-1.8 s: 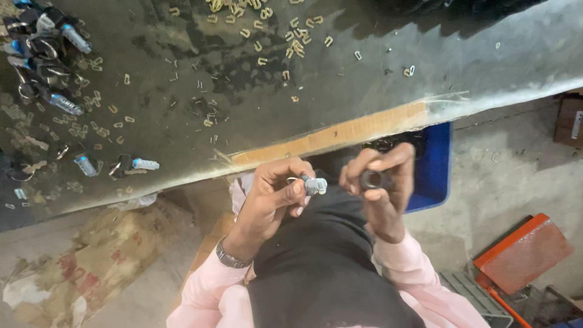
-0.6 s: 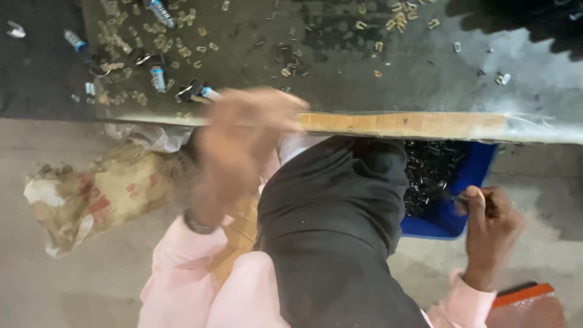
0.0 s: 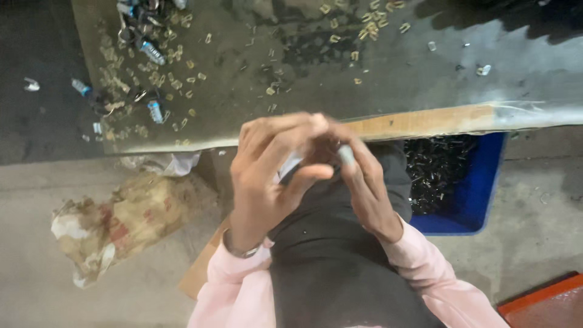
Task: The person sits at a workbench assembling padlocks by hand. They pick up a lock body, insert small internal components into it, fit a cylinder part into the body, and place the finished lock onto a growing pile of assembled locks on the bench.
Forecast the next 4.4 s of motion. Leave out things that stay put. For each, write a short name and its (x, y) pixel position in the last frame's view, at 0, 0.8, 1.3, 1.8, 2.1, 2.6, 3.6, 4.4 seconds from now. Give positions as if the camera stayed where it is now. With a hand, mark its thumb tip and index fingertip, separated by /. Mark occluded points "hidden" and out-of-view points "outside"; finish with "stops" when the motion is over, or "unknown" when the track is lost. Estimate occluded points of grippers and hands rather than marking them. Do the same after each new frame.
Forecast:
lock cylinder with keys: (345, 155) (380, 166) (369, 168) (317, 153) (292, 138) (313, 137) (363, 177) (369, 192)
left hand: (313, 149)/(301, 125) (317, 154)/(321, 146) (345, 168)/(353, 157) (295, 156)/(297, 148) (271, 137)/(265, 125) (278, 145)/(270, 132) (357, 178)/(358, 172) (382, 196)/(385, 178)
right hand: (358, 163)/(338, 158) (391, 170)/(363, 166) (373, 177)/(369, 159) (331, 169)/(338, 150) (311, 157)/(322, 143) (314, 152)/(323, 141) (365, 187)/(370, 178) (383, 203)/(399, 187)

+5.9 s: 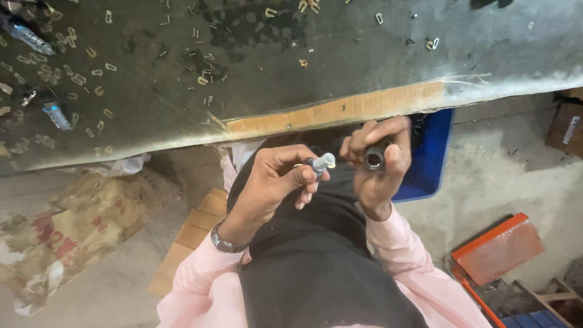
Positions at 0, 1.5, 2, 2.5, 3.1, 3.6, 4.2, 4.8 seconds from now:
lock cylinder with keys: hidden hidden (104, 85) (381, 162) (348, 141) (337, 154) (330, 151) (333, 153)
left hand: (313, 170)/(319, 175) (46, 7)/(32, 8) (132, 64)/(99, 59) (307, 81)/(270, 4) (288, 147)/(293, 134) (308, 150)/(309, 141) (314, 154)/(314, 144) (323, 156)/(322, 148)
right hand: (400, 149)/(381, 139) (375, 149)/(378, 130) (301, 184)/(283, 174) (362, 160)/(356, 158) (365, 139)/(331, 143) (332, 166)/(336, 152) (328, 161)/(330, 153) (338, 164)/(338, 154)

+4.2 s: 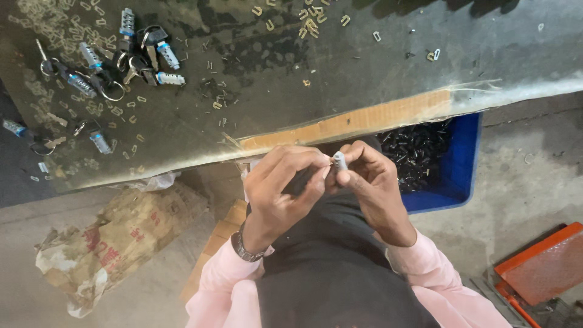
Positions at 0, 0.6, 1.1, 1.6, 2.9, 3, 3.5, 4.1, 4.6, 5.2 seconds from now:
lock cylinder with keys: (340, 163) (342, 165) (342, 173) (316, 189) (338, 171) (341, 172) hidden hidden hidden hidden
lock cylinder with keys: (168, 79) (168, 79) (168, 79) (168, 79) (168, 79) (168, 79) (168, 79) (173, 78) (300, 131) (368, 153)
left hand: (322, 167)/(320, 157) (331, 169)/(327, 161) (333, 178)/(334, 150) (319, 196)/(316, 179) (327, 174)/(333, 170) (331, 174)/(333, 171) (335, 193)/(344, 183) (182, 89)/(174, 75) (292, 166)/(277, 134) (272, 83)/(285, 52)
right hand: (337, 172)/(340, 165) (347, 176)/(348, 166) (342, 183)/(350, 175) (575, 10)/outside (398, 160)/(380, 159) (388, 158)/(377, 162) (366, 154)/(373, 170) (446, 149)/(447, 142) (319, 163)/(317, 127) (372, 160)/(352, 159)

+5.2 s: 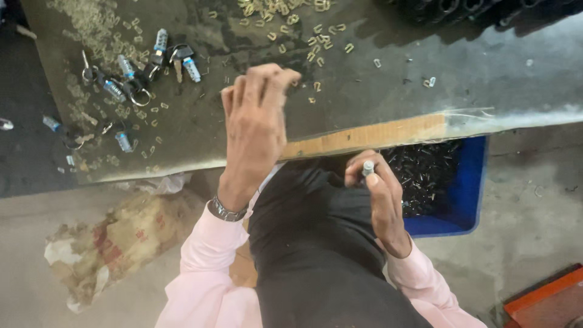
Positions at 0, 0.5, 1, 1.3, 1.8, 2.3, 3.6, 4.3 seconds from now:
lock cylinder with keys: (368, 169) (347, 172) (346, 185) (341, 182) (338, 180) (337, 196) (348, 188) hidden
black lock body: hidden hidden hidden hidden hidden hidden (377, 190) (422, 206)
left hand: (282, 100)/(295, 74) (293, 162)/(302, 149) (321, 180)/(319, 168) (324, 180)/(319, 170) (327, 181)/(324, 174) (339, 202)/(337, 187) (335, 184)/(339, 185) (302, 182)/(298, 157)
right hand: (371, 176)/(352, 175) (340, 181)/(345, 162) (335, 196)/(350, 178) (335, 195)/(348, 183) (334, 193)/(345, 181) (398, 163)/(404, 150) (400, 177)/(382, 176) (438, 177)/(422, 192)

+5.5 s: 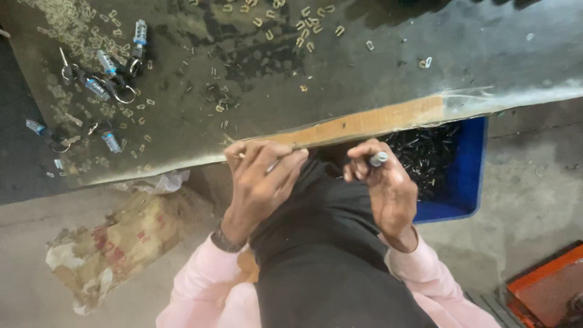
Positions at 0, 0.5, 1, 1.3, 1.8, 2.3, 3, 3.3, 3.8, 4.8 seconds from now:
lock cylinder with keys: (377, 159) (341, 164) (335, 168) (334, 168) (334, 166) (346, 168) (343, 172) (336, 191) (302, 171) (340, 170)
left hand: (303, 162)/(303, 152) (306, 160)/(307, 151) (310, 166)/(307, 156) (308, 163)/(306, 156) (316, 169)/(315, 160) (320, 171)/(315, 164) (331, 173)/(326, 149) (336, 198)/(333, 177) (308, 180)/(317, 161) (327, 174)/(324, 168)
right hand: (383, 163)/(359, 156) (342, 175)/(337, 157) (335, 179)/(338, 164) (335, 178)/(339, 166) (336, 177)/(339, 166) (357, 174)/(341, 156) (342, 180)/(352, 175) (386, 160)/(393, 146) (482, 3)/outside (380, 157)/(371, 158)

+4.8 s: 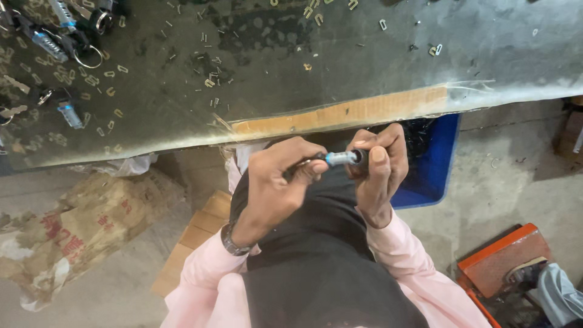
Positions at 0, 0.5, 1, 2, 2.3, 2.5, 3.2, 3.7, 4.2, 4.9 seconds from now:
lock cylinder with keys: (104, 11) (108, 5) outside (358, 153) (336, 156) (339, 156) (330, 153) (335, 154) (330, 150) (313, 166)
left hand: (326, 162)/(321, 155) (343, 190)/(351, 187) (121, 7)/outside (286, 153)/(278, 150) (305, 154)/(304, 131) (309, 149)/(310, 140) (317, 154)/(314, 146) (322, 155)/(319, 147) (321, 154)/(316, 144) (320, 170)/(318, 154)
right hand: (380, 146)/(369, 146) (357, 161)/(354, 171) (399, 150)/(420, 121) (359, 163)/(351, 154) (338, 167)/(331, 148) (341, 170)/(335, 155) (329, 165)/(337, 154) (335, 163)/(345, 155) (333, 162)/(340, 154) outside

